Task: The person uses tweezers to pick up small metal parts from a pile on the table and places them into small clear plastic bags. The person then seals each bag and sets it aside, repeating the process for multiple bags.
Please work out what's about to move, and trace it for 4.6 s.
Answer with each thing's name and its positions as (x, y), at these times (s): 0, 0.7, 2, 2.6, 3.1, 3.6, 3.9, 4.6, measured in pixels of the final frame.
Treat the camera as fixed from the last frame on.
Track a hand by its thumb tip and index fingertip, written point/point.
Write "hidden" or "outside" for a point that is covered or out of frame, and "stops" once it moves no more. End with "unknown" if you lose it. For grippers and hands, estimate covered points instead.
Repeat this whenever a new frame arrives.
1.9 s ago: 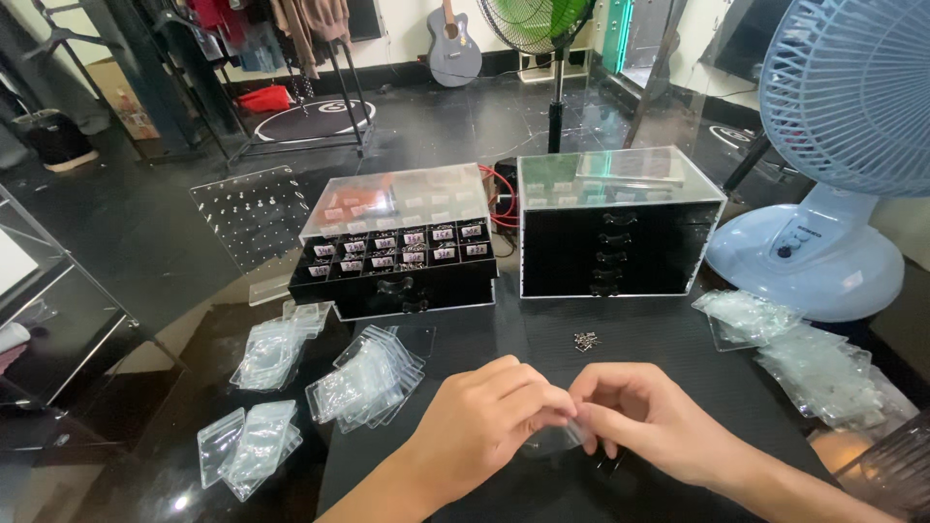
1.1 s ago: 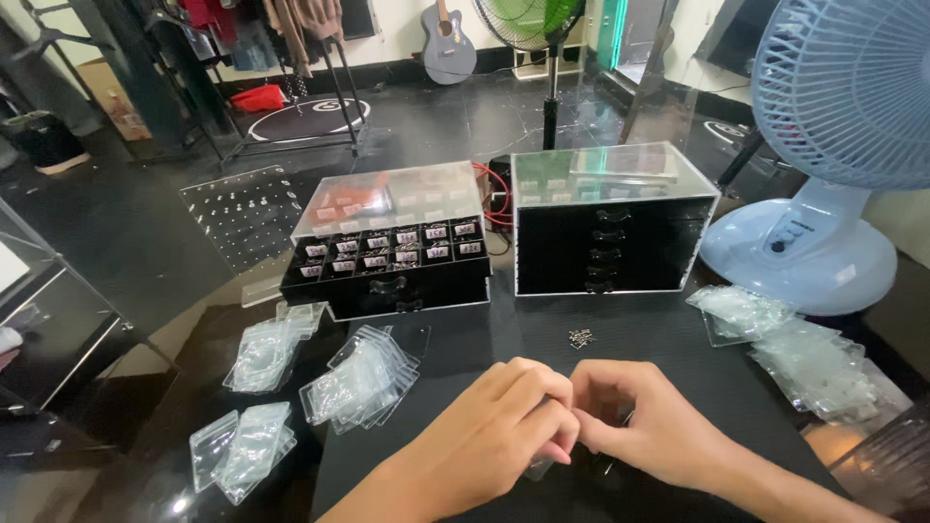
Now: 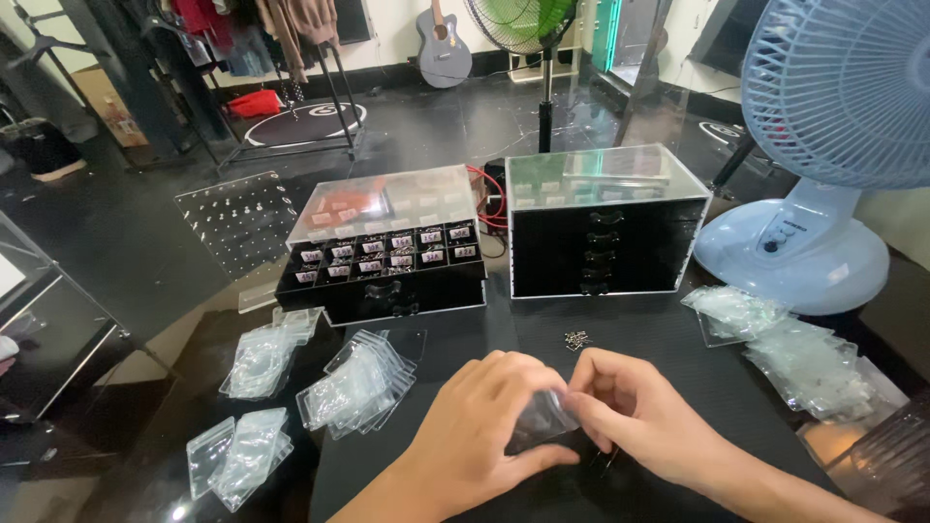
metal tweezers: (607, 459) (619, 436) (558, 398) (557, 406) (584, 349) (611, 324) (609, 324) (596, 464)
small clear zip bag: (542, 420) (513, 385) (527, 406) (526, 405) (501, 376) (502, 375) (497, 374) (533, 398)
left hand: (578, 457)/(554, 390) (538, 397)/(525, 356) (549, 420)/(541, 373) (543, 419)/(543, 375) (528, 393)/(518, 346) (525, 395)/(517, 348) (522, 393)/(513, 345) (569, 424)/(540, 359)
right hand: (560, 396)/(579, 411) (638, 425)/(625, 418) (579, 392)/(573, 396) (570, 410)/(565, 406) (613, 345)/(610, 342) (631, 319)/(639, 326) (635, 327)/(635, 325) (572, 418)/(554, 380)

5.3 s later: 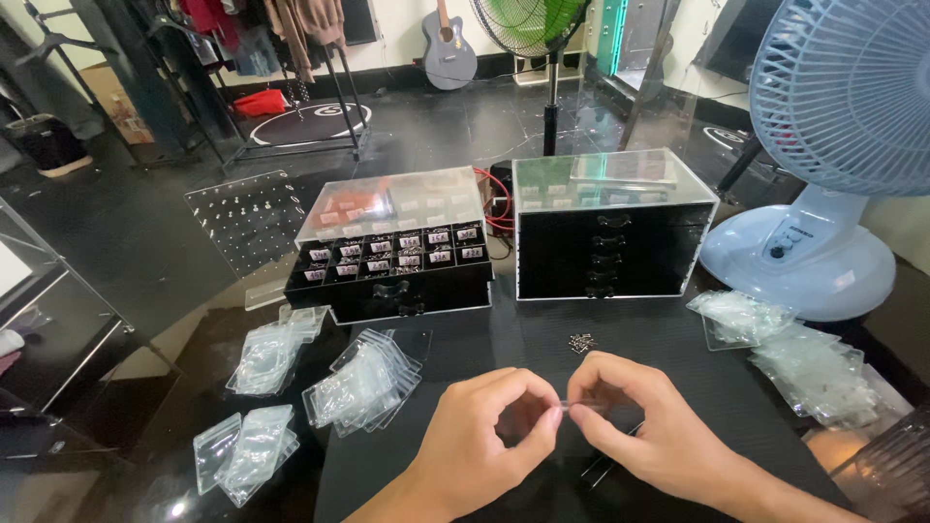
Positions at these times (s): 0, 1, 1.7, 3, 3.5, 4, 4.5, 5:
small clear zip bag: (561, 415) (552, 420) (565, 414) (376, 370) hidden hidden hidden hidden
small clear zip bag: hidden hidden hidden (728, 317) (602, 401) (552, 447) (542, 444) (573, 437)
left hand: (556, 415)/(553, 419) (557, 412)/(552, 418) (560, 409)/(560, 415) (410, 361)/(394, 375) (540, 411)/(540, 393) (554, 409)/(565, 407) (530, 415)/(552, 431) (561, 423)/(556, 428)
right hand: (573, 407)/(576, 416) (567, 410)/(567, 422) (585, 402)/(584, 413) (725, 330)/(729, 302) (602, 375)/(592, 388) (564, 427)/(559, 424) (562, 438)/(559, 447) (572, 414)/(580, 425)

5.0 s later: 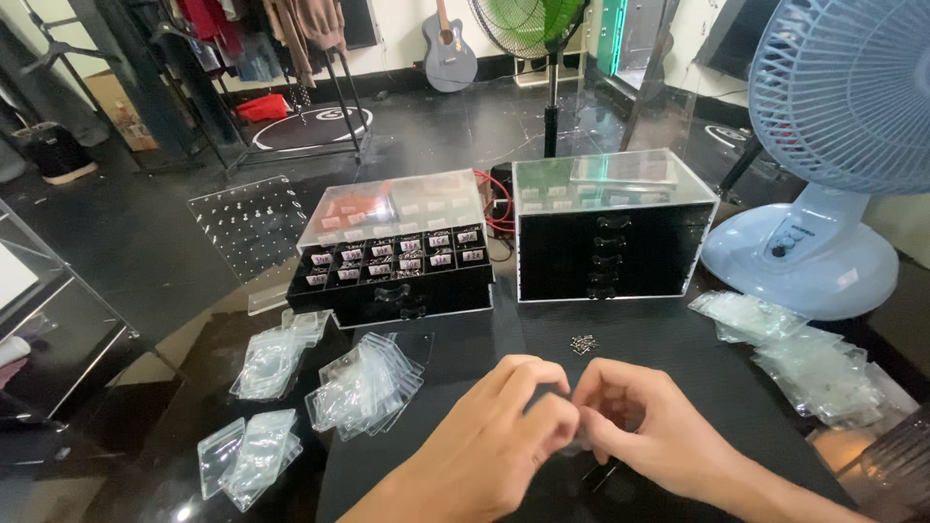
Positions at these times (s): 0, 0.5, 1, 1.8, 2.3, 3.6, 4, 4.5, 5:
metal tweezers: (602, 475) (602, 475) (602, 475) (616, 456) (600, 390) (609, 333) (612, 333) (620, 466) (620, 477)
small clear zip bag: (573, 439) (544, 419) (544, 414) (526, 403) (524, 402) (502, 380) (500, 379) (502, 378) (540, 411)
left hand: (560, 425)/(555, 430) (572, 449)/(558, 386) (565, 431)/(556, 384) (545, 408)/(542, 374) (542, 408)/(539, 371) (522, 397)/(515, 352) (519, 397)/(515, 354) (524, 392)/(510, 349) (572, 430)/(545, 370)
right hand: (572, 415)/(580, 426) (569, 417)/(572, 421) (574, 408)/(584, 420) (635, 447)/(635, 448) (630, 396)/(630, 398) (641, 322)/(638, 324) (638, 324)/(640, 329) (621, 432)/(628, 441) (568, 443)/(556, 396)

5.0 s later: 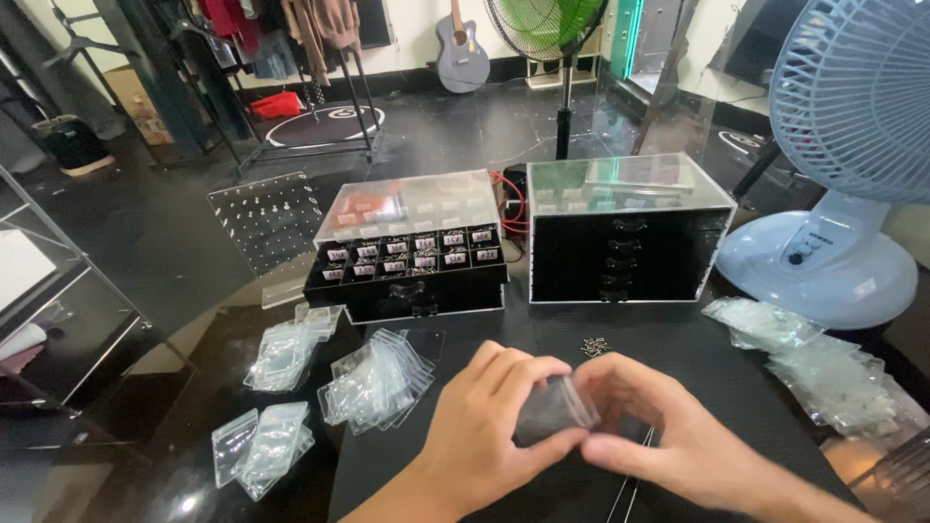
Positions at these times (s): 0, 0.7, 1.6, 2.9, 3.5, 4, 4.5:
small clear zip bag: (554, 411) (573, 433) (560, 441) hidden hidden hidden hidden
small clear zip bag: hidden hidden hidden hidden (572, 424) (558, 438) (569, 453)
left hand: (587, 431)/(560, 371) (563, 411)/(557, 426) (563, 401)/(562, 413) (448, 364)/(460, 366) (575, 416)/(573, 385) (556, 409)/(574, 400) (545, 414)/(569, 441)
right hand: (581, 444)/(569, 397) (577, 417)/(583, 424) (583, 416)/(589, 426) (786, 318)/(792, 302) (582, 413)/(596, 419) (580, 427)/(585, 446) (569, 439)/(587, 452)

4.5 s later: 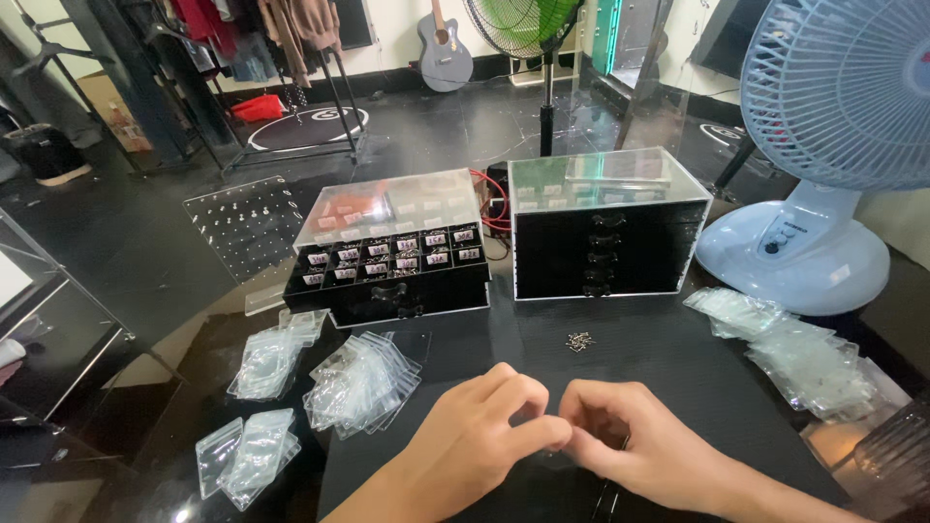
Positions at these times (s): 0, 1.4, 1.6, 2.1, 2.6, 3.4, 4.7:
metal tweezers: (609, 494) (614, 476) (613, 475) (587, 385) (558, 397) (547, 410) (607, 325)
small clear zip bag: (554, 447) (516, 397) (516, 398) (516, 403) (516, 407) (528, 416) (487, 374)
left hand: (529, 410)/(552, 436) (535, 410)/(529, 374) (536, 409)/(530, 375) (539, 418)/(530, 378) (542, 414)/(536, 380) (549, 428)/(544, 385) (512, 393)/(502, 345)
right hand: (554, 434)/(572, 446) (620, 453)/(625, 458) (623, 456)/(620, 457) (611, 386)/(609, 386) (587, 400)/(579, 393) (575, 408)/(570, 404) (639, 322)/(640, 327)

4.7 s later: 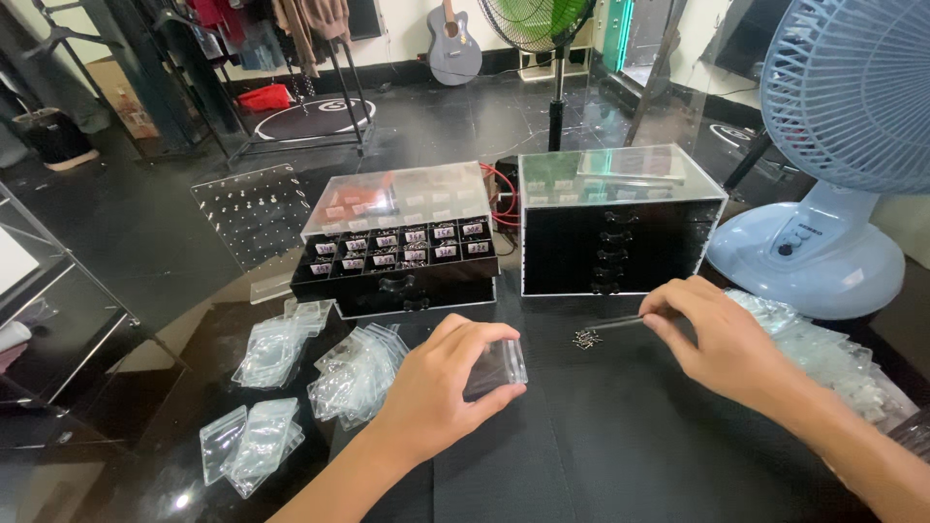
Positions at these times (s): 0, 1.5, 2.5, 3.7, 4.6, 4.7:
metal tweezers: (620, 321) (615, 471) stops
small clear zip bag: (496, 368) (576, 424) (560, 415) (378, 364) hidden hidden
small clear zip bag: hidden hidden hidden (752, 316) (557, 429) (553, 430)
left hand: (521, 388)/(512, 339) (565, 412)/(562, 415) (558, 391)/(557, 395) (376, 366)/(389, 353) (555, 396)/(566, 383) (556, 401)/(565, 381)
right hand: (650, 320)/(651, 325) (574, 405)/(574, 413) (576, 390)/(578, 400) (746, 313)/(767, 300) (578, 396)/(582, 420) (580, 405)/(580, 426)

